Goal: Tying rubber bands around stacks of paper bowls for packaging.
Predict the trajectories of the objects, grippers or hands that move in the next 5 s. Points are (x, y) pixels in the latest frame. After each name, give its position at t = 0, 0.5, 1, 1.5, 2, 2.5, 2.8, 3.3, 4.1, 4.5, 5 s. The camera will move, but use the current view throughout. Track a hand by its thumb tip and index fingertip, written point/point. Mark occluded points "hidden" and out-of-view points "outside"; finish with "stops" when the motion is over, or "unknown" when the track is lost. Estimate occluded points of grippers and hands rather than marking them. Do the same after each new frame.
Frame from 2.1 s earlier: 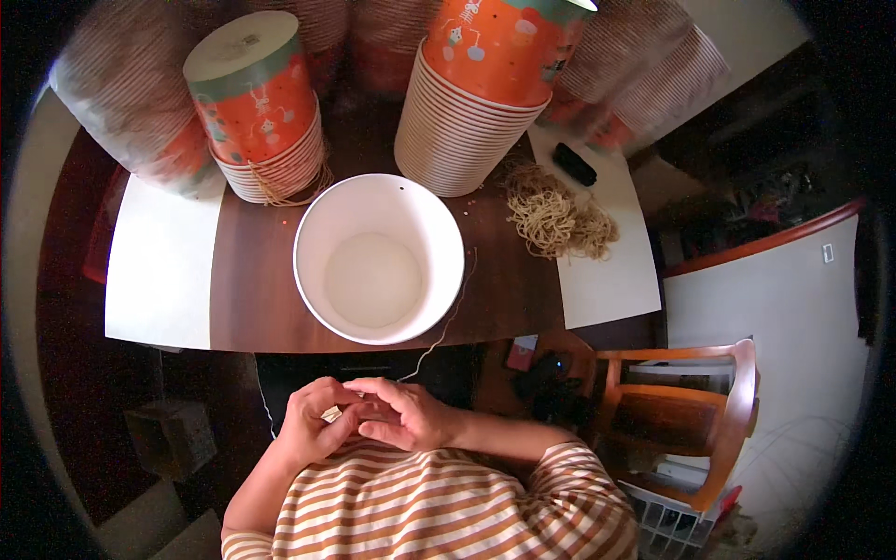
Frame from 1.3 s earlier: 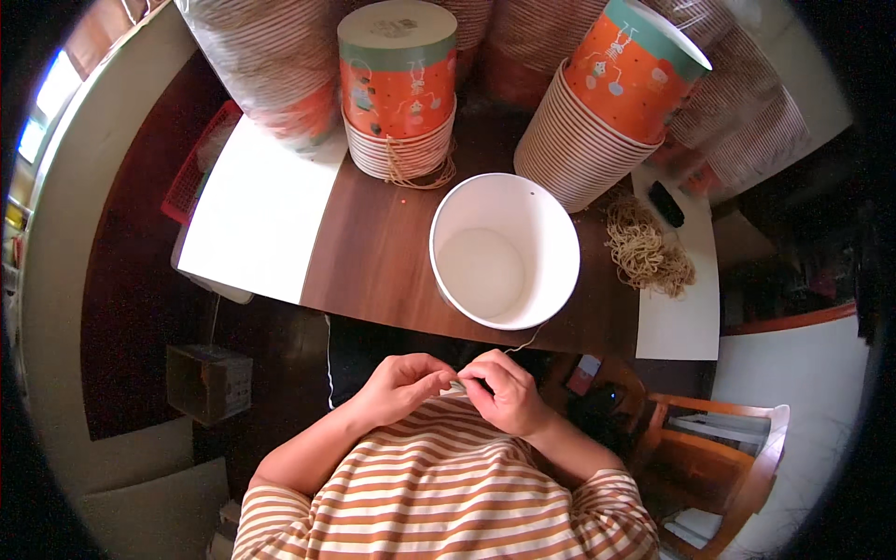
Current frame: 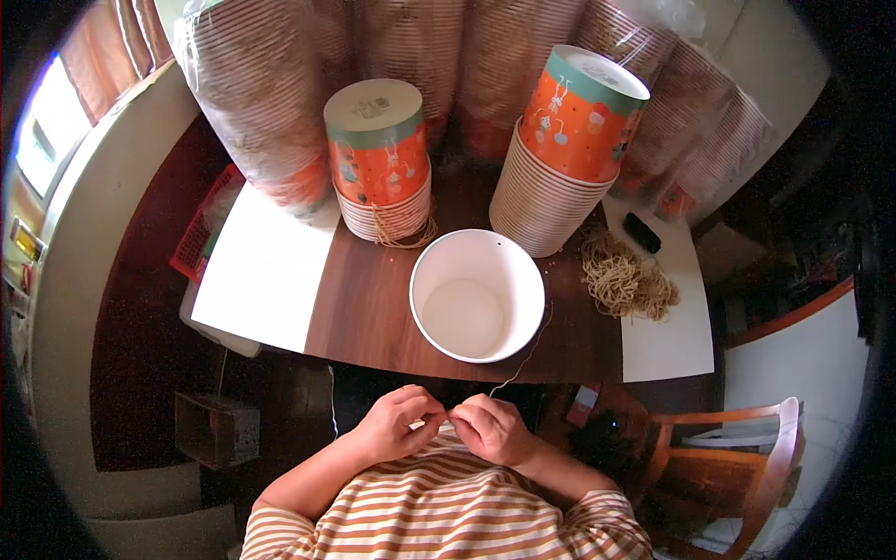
piece of beige twine: (515, 375) (517, 375) (540, 354) (532, 333) (529, 336) (527, 333) (526, 335) (532, 336) (510, 282) (468, 259) (461, 257)
left hand: (438, 421)/(440, 414) (435, 421)/(436, 416) (465, 225)/(465, 222) (390, 261)/(386, 261) (387, 284)/(385, 285) (384, 283)/(383, 284) (387, 284)/(386, 283) (387, 285)/(386, 287) (435, 255)/(443, 239) (428, 246)/(436, 247) (435, 250)/(444, 249)
right hand: (455, 418)/(456, 411) (471, 418)/(470, 417) (590, 293)/(585, 293) (579, 288)/(574, 286) (573, 289)/(573, 286) (571, 287)/(569, 287) (574, 290)/(570, 290) (584, 288)/(582, 285) (487, 254)/(491, 257) (468, 257)/(472, 256) (464, 257)/(468, 258)

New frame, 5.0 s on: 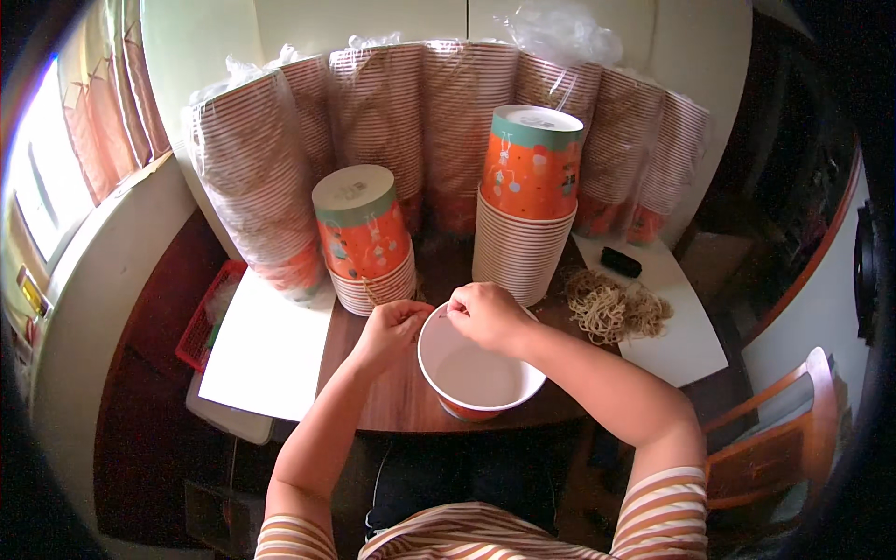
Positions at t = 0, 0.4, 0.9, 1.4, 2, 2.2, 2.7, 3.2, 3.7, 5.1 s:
orange paper bucket with white interior: (480, 361) (481, 362) (488, 354) (492, 349) (495, 346) (509, 351) (497, 337) (494, 339) (478, 327) (468, 326)
piece of beige twine: (449, 314) (449, 315) (440, 312) (441, 317) (449, 364) (439, 371) (450, 391) (458, 389) (449, 385) (454, 382)
left hand: (425, 312)/(434, 310) (427, 313)/(435, 311) (432, 317)/(440, 315) (427, 324)/(429, 327) (408, 364)/(416, 371) (422, 387)/(427, 391) (443, 427)/(443, 415) (448, 413)/(455, 380) (445, 396)/(444, 392) (444, 400)/(447, 389)
right hand: (452, 313)/(456, 314) (452, 312)/(456, 316) (449, 311)/(451, 316) (450, 321)/(451, 322) (461, 428)/(456, 420) (442, 435)/(437, 428) (449, 413)/(452, 411) (457, 423)/(457, 420) (466, 397)/(467, 387) (464, 392)/(452, 387)

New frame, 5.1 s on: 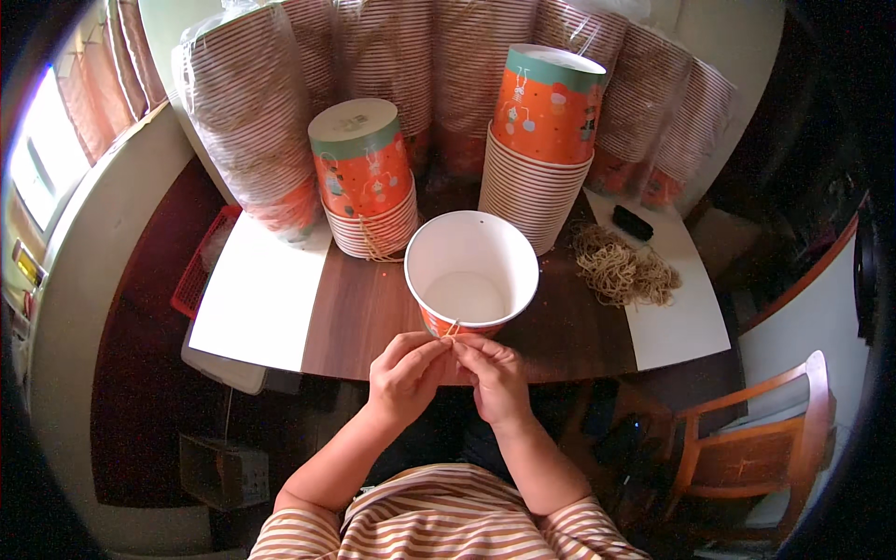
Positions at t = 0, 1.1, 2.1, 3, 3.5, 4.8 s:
piece of beige twine: (452, 333) (448, 337) (444, 335) (447, 347) (450, 364) (455, 369)
left hand: (440, 352)/(444, 340) (437, 353)/(435, 341) (434, 350)/(438, 343) (432, 369)/(438, 371) (442, 389)/(442, 392) (448, 399)/(450, 403)
right hand: (462, 344)/(449, 338) (458, 340)/(449, 343) (460, 337)/(450, 339) (455, 352)/(448, 348) (459, 326)/(450, 327) (462, 312)/(450, 317)

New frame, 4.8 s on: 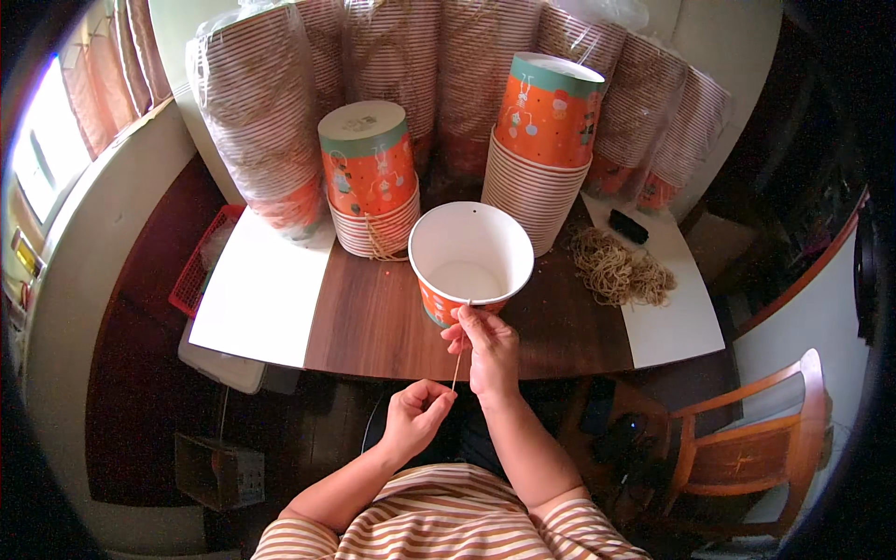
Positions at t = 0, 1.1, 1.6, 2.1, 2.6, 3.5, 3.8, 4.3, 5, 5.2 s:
orange paper bucket with white interior: (469, 262) (480, 262) (487, 259) (497, 256) stops
piece of beige twine: (458, 364) (463, 379) (469, 385) (482, 355) (497, 359) (498, 353) (499, 350) (504, 356) (507, 343) (515, 336)
left hand: (450, 395)/(451, 398) (450, 417)/(454, 418) (444, 426)/(451, 430) (416, 428)/(423, 434) (416, 388)/(439, 410) (436, 410)/(435, 420) (439, 407)/(438, 414) (437, 410)/(434, 413) (449, 388)/(444, 381) (465, 221)/(462, 203)
right hand: (465, 308)/(453, 313) (471, 308)/(464, 317) (495, 303)/(487, 310) (409, 438)/(411, 394) (475, 386)/(476, 383) (447, 413)/(443, 406) (450, 408)/(452, 402) (445, 422)/(449, 408) (463, 401)/(467, 392) (481, 388)/(484, 387)

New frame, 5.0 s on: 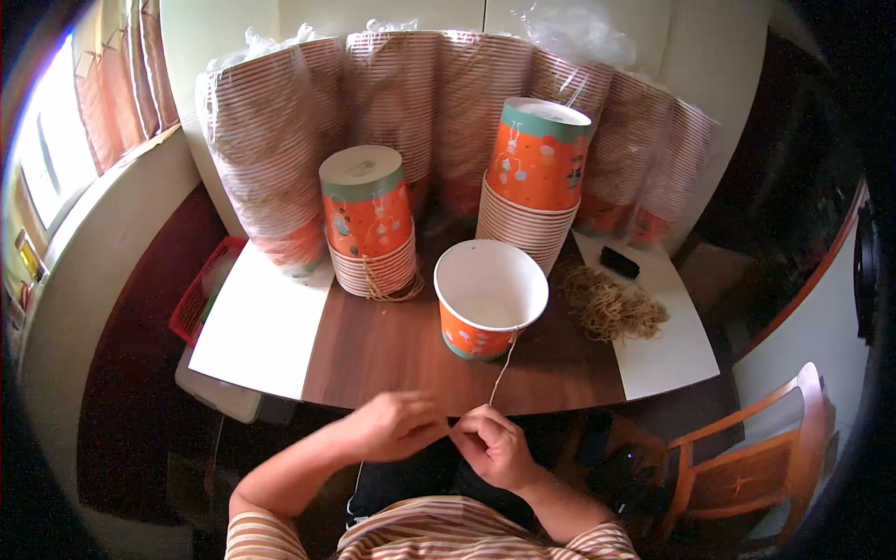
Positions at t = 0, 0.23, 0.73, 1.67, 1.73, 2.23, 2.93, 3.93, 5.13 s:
orange paper bucket with white interior: (489, 297) (493, 297) (486, 325) (474, 352) (474, 352) (474, 352) (475, 352) (477, 349) (489, 330)
piece of beige twine: (498, 381) (505, 374) (541, 366) (423, 344) (422, 345) (420, 344) (417, 346) (437, 347) (424, 379)
left hand: (442, 423)/(438, 416) (459, 265)/(456, 247) (431, 302)/(436, 295) (397, 346)/(405, 344) (398, 347)/(405, 345) (401, 349)/(406, 345) (404, 353)/(407, 347) (385, 366)/(388, 369) (407, 387)/(410, 363)
right hand: (456, 436)/(460, 427) (473, 423)/(476, 423) (524, 368)/(525, 370) (431, 343)/(433, 342) (430, 344)/(432, 343) (428, 342)/(430, 342) (427, 345)/(429, 345) (440, 367)/(439, 338) (431, 390)/(434, 383)

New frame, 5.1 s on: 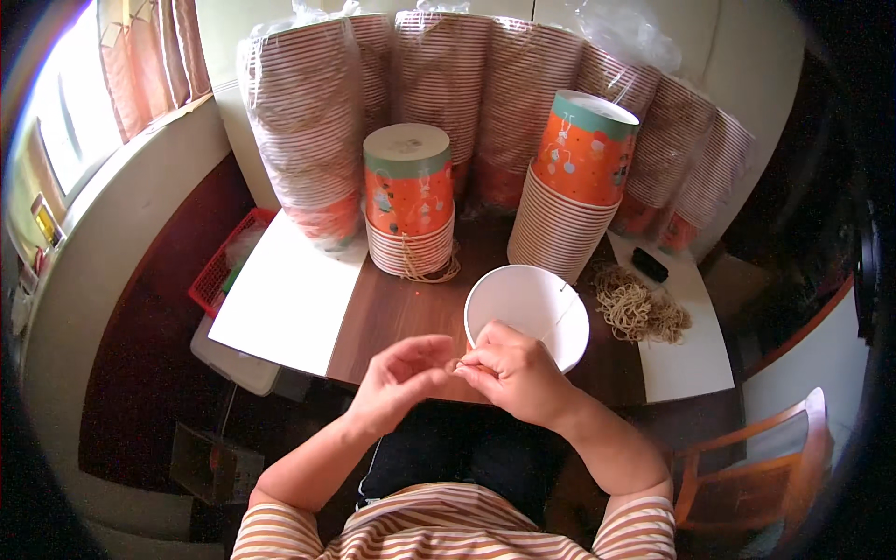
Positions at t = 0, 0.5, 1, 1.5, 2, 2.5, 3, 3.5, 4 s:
orange paper bucket with white interior: (526, 318) (526, 321) (528, 320) (527, 320) (521, 328) (526, 335) (524, 328) (517, 335) (505, 329)
piece of beige twine: (461, 363) (539, 338) (541, 340) (543, 339) (502, 354) (496, 349) (487, 343) (503, 357) (481, 357)
left hand: (443, 370)/(446, 345) (454, 369)/(456, 359) (396, 345)/(407, 358) (458, 367)/(465, 361) (456, 327)/(468, 338) (488, 350)/(493, 352) (474, 340)/(481, 343) (466, 385)/(473, 380) (450, 394)/(451, 388)
right hand: (466, 375)/(470, 367) (466, 379)/(469, 373) (469, 373)/(475, 372) (471, 380)/(475, 373) (540, 345)/(537, 340) (484, 326)/(477, 316) (506, 354)/(507, 346) (504, 401)/(508, 401) (484, 400)/(488, 392)

